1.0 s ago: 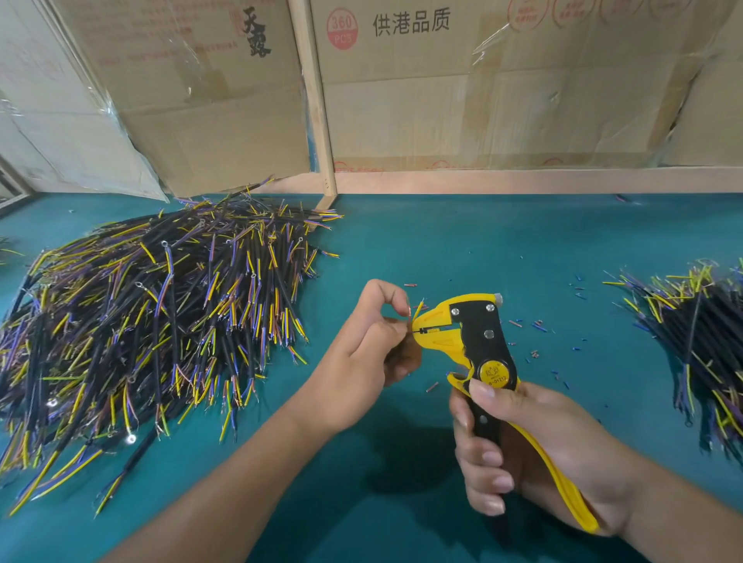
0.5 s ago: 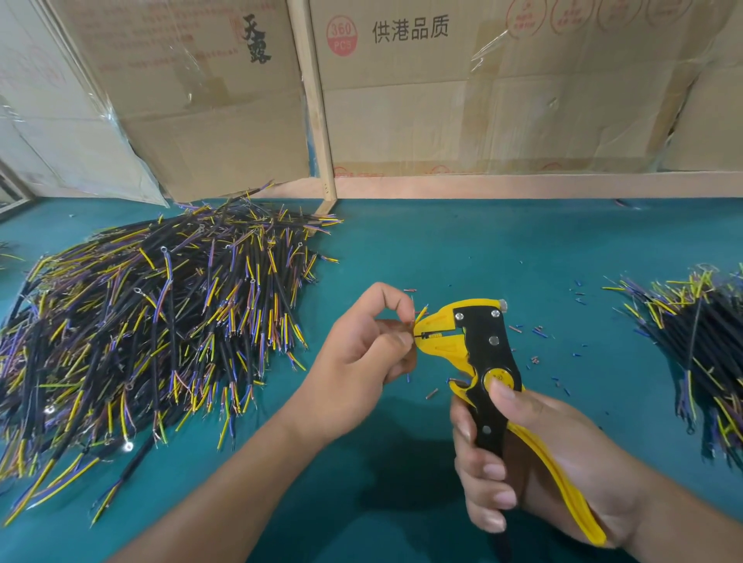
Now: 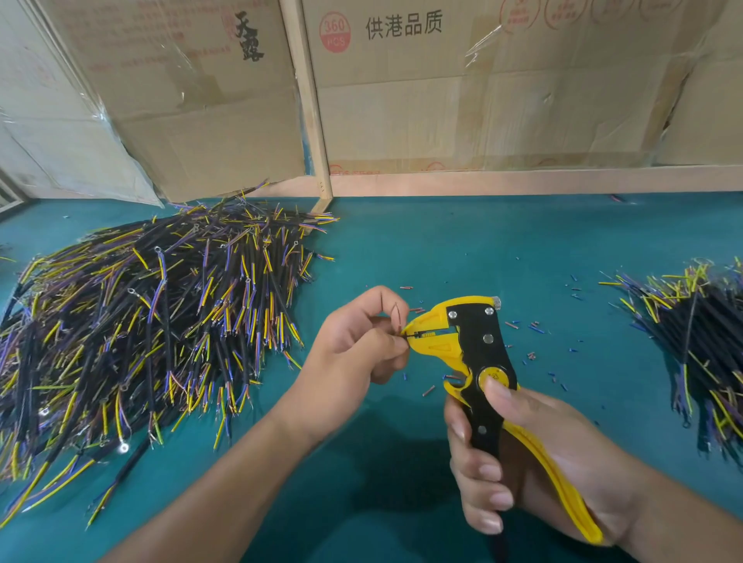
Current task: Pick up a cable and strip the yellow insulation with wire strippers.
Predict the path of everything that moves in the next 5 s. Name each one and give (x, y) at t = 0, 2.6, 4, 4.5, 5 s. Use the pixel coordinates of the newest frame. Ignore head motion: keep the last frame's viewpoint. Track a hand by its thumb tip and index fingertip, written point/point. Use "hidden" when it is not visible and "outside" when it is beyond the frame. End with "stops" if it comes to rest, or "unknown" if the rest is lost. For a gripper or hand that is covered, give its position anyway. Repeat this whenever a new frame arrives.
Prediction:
yellow and black wire stripper: (492, 380) (498, 346) (485, 345) (490, 344) (496, 344)
black cable with yellow and purple wires: (402, 331) (376, 310) (377, 309) (626, 335) hidden
left hand: (399, 347)/(401, 334) (381, 304)/(378, 300) (381, 317)/(383, 304) (611, 255)/(607, 293) (560, 215)/(552, 241)
right hand: (462, 326)/(442, 385) (497, 361)/(464, 370) (472, 357)/(443, 379) unknown

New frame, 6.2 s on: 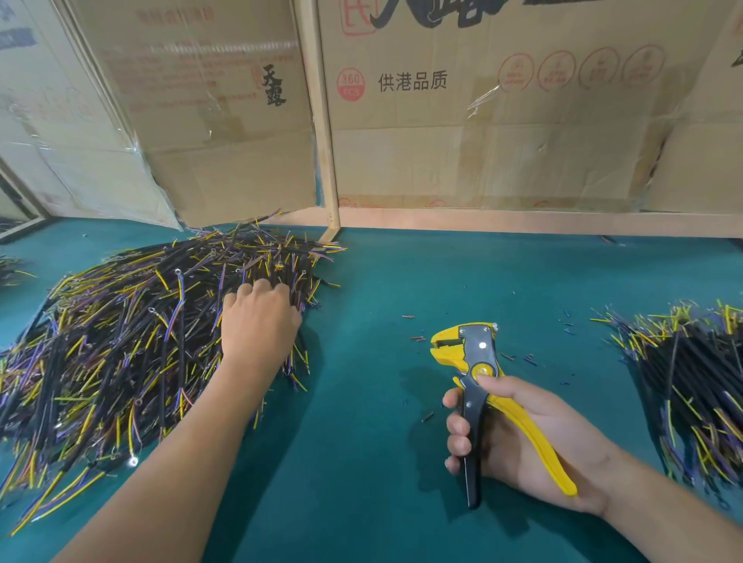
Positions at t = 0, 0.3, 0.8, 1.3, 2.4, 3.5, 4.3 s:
black cable with yellow and purple wires: hidden hidden hidden (331, 439) (371, 387) hidden (395, 320)
left hand: (282, 309)/(275, 309) (270, 311)/(272, 304) (265, 304)/(262, 308) (350, 339)/(344, 345) (396, 333)/(377, 352) unknown

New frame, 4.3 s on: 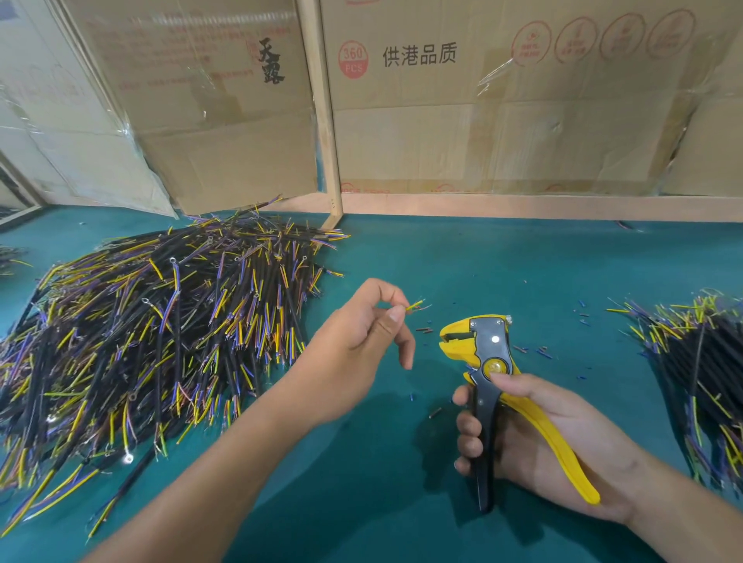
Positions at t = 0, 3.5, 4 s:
black cable with yellow and purple wires: (402, 312) (391, 329) (397, 328)
left hand: (400, 308)/(406, 315) (413, 334)/(410, 314) (411, 338)/(418, 324)

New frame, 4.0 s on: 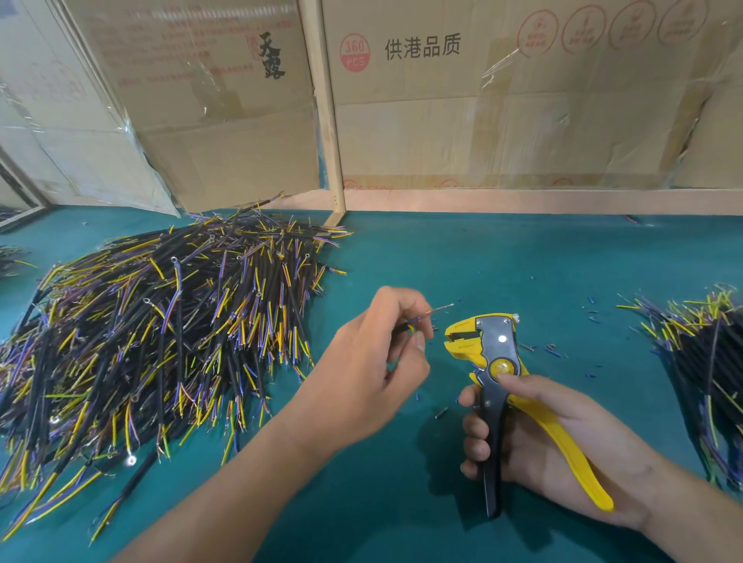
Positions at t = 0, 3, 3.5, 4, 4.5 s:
yellow and black wire stripper: (502, 369) (527, 398) (555, 367) (541, 383) (526, 399)
black cable with yellow and purple wires: (402, 327) (432, 349) (408, 333) (406, 358) (405, 356)
left hand: (416, 338)/(423, 322) (428, 337)/(432, 347) (408, 319)/(405, 326) (421, 350)/(416, 342) (424, 357)/(421, 351)
right hand: (499, 393)/(456, 411) (500, 417)/(499, 457) (539, 381)/(534, 426) unknown

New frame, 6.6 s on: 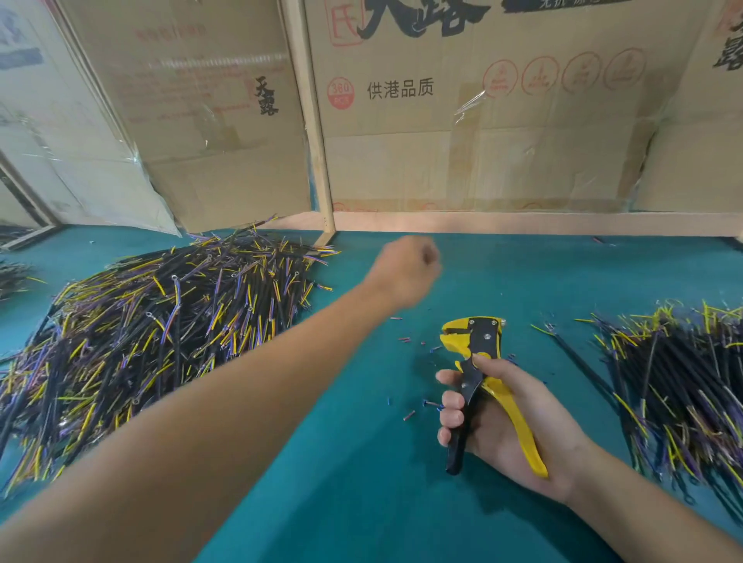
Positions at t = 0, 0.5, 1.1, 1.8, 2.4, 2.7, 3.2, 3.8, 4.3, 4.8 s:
black cable with yellow and purple wires: hidden hidden hidden (364, 358) (379, 355) (375, 355) (386, 355) (397, 329) (395, 337) (390, 348)
left hand: (429, 262)/(433, 270) (296, 277)/(294, 266) (253, 292)/(261, 290) (375, 336)/(375, 334) (383, 319)/(394, 319) (382, 319)/(384, 319) (399, 323)/(408, 313) (396, 322)/(407, 318) (400, 333)/(404, 334) (404, 345)/(407, 339)

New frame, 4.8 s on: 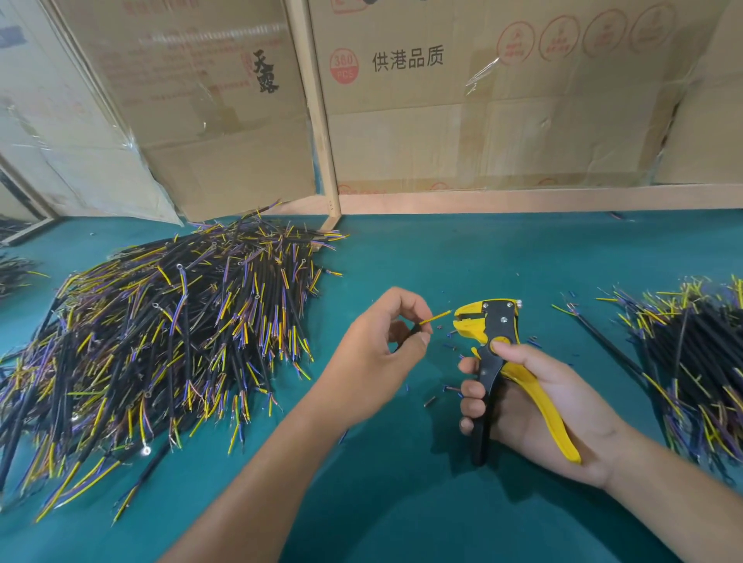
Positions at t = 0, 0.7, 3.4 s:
black cable with yellow and purple wires: (410, 333) (395, 332) hidden
left hand: (424, 329)/(428, 323) (421, 325)/(413, 314) unknown

